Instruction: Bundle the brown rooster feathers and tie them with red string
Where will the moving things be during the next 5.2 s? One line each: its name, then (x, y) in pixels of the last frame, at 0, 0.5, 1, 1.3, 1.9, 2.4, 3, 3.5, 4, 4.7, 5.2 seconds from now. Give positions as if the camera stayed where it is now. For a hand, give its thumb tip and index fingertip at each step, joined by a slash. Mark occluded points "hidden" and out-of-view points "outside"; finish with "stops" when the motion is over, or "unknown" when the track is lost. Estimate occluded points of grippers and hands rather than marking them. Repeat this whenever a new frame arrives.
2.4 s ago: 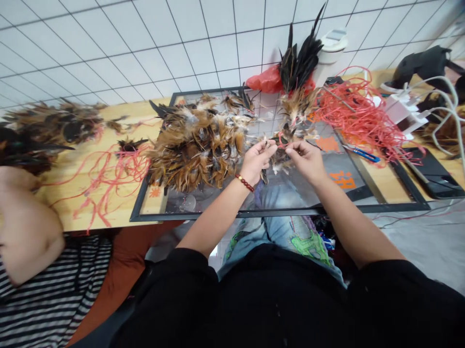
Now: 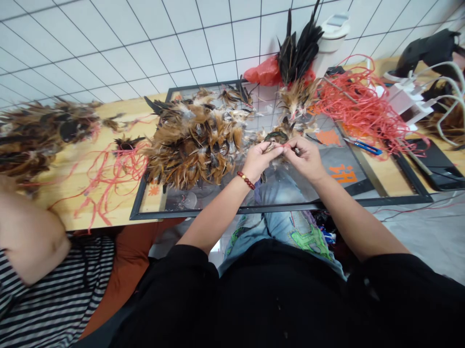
small bunch of brown and dark feathers: (267, 159) (259, 157) (267, 157) (266, 160) (273, 167) (266, 162) (269, 162) (252, 154) (263, 155) (266, 153) (274, 156)
short piece of red string: (284, 146) (270, 146) (277, 144) (284, 144) (310, 137) hidden hidden hidden hidden hidden hidden
small feather with white fluff: hidden hidden hidden hidden hidden hidden hidden (275, 163) (275, 144) (269, 143) hidden
left hand: (289, 147)/(280, 148) (265, 130)/(258, 140) (287, 143)/(276, 148) (286, 147)/(276, 154) (293, 159)/(283, 160) (269, 140)/(275, 141) (279, 146)/(280, 153) (255, 129)/(254, 140) (272, 136)/(273, 142) (270, 139)/(271, 145) (285, 141)/(280, 157)
right hand: (280, 148)/(287, 154) (278, 151)/(286, 158) (282, 148)/(284, 154) (290, 141)/(291, 146) (331, 118)/(329, 130) (321, 115)/(319, 112) (276, 142)/(273, 146) (279, 160)/(282, 158) (279, 146)/(283, 151) (272, 146)/(273, 146) (279, 141)/(283, 148)

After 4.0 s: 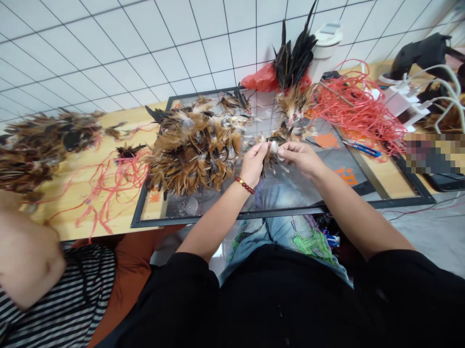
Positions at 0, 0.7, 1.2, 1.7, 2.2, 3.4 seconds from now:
small bunch of brown and dark feathers: (262, 159) (265, 158) (273, 161) (253, 158) (263, 156) (272, 165)
small feather with white fluff: hidden hidden hidden (272, 171) (279, 146) (273, 149)
left hand: (270, 141)/(271, 147) (269, 144)/(270, 150) (283, 145)/(279, 161) (248, 129)/(252, 142) (267, 139)/(268, 145) (278, 140)/(277, 156)
right hand: (277, 151)/(282, 155) (270, 151)/(272, 150) (278, 147)/(282, 152) (275, 170)/(266, 171) (278, 143)/(281, 145) (281, 148)/(268, 142)

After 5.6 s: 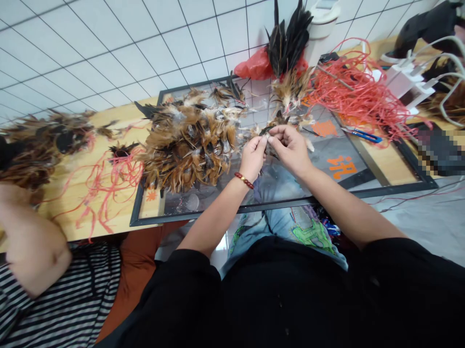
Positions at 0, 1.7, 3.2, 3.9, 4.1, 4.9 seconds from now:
small bunch of brown and dark feathers: (262, 151) (258, 142) (269, 152) (268, 150) (266, 148) (259, 146)
left hand: (270, 133)/(269, 145) (264, 131)/(263, 145) (280, 138)/(277, 151) (276, 138)/(272, 152) (274, 133)/(269, 149) (262, 129)/(264, 141)
right hand: (266, 137)/(269, 134) (278, 136)/(279, 129) (275, 141)/(275, 144) (272, 142)/(266, 143) (276, 142)/(271, 144) (275, 132)/(279, 137)

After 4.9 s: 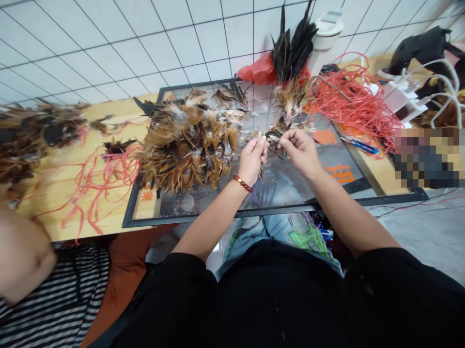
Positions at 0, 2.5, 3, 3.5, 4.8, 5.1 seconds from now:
small bunch of brown and dark feathers: (261, 151) (260, 152) (268, 154) (270, 154) (258, 151) (257, 153)
right hand: (278, 138)/(281, 143) (271, 151)/(271, 152) (277, 146)/(276, 147) (277, 146)/(268, 141) (293, 138)/(290, 135) (288, 138)/(287, 141)

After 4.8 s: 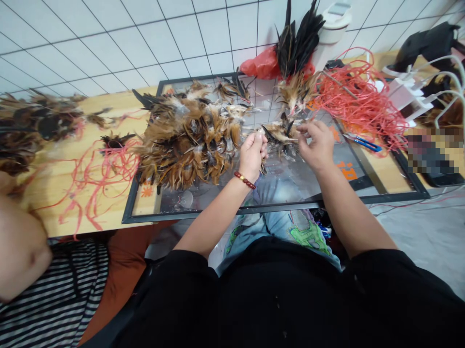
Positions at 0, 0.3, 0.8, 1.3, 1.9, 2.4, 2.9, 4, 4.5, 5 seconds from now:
small bunch of brown and dark feathers: (261, 147) (260, 149) (259, 149) (258, 148) (268, 149) (272, 150) (273, 150) (269, 148) stops
fluffy tan feather: hidden (293, 134) (296, 125) (313, 107) (276, 150) hidden hidden hidden hidden hidden
left hand: (261, 124)/(266, 138) (258, 123)/(264, 137) (253, 120)/(260, 137) (254, 122)/(261, 136) (278, 135)/(274, 150) (280, 140)/(274, 154) (278, 139)/(277, 151) stops
right hand: (296, 134)/(293, 131) (292, 134)/(290, 137) (301, 128)/(297, 131) (318, 119)/(310, 118) (277, 150)/(280, 150) (281, 143)/(281, 147) (286, 139)/(281, 141) (282, 147)/(279, 144) (286, 141)/(282, 134) (285, 141)/(281, 139)

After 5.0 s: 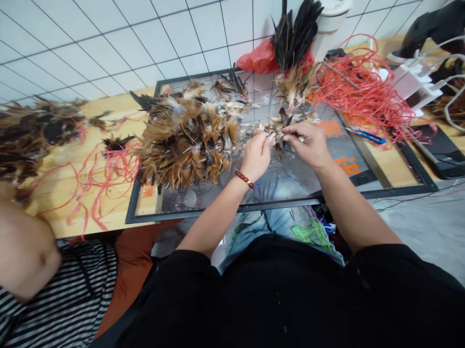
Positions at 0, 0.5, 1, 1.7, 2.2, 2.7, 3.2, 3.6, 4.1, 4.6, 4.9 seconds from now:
small bunch of brown and dark feathers: (267, 143) (268, 144) (267, 144) (267, 143) (266, 144) (274, 146) (274, 147) (275, 145) (260, 138) (270, 158) (267, 161)
left hand: (275, 134)/(272, 147) (273, 134)/(272, 147) (273, 135)/(272, 147) (275, 135)/(273, 147) (272, 135)/(273, 142) (281, 137)/(278, 151) (285, 134)/(280, 151) (286, 134)/(279, 150) (266, 127)/(269, 137) (288, 139)/(281, 151) (286, 143)/(281, 154)
right hand: (284, 137)/(279, 135) (283, 136)/(281, 135) (281, 137)/(281, 133) (281, 136)/(281, 131) (278, 142)/(279, 145) (279, 138)/(282, 134) (279, 141)/(276, 137) (294, 126)/(293, 132) (304, 129)/(302, 132) (277, 146)/(279, 146) (277, 147)/(280, 147)

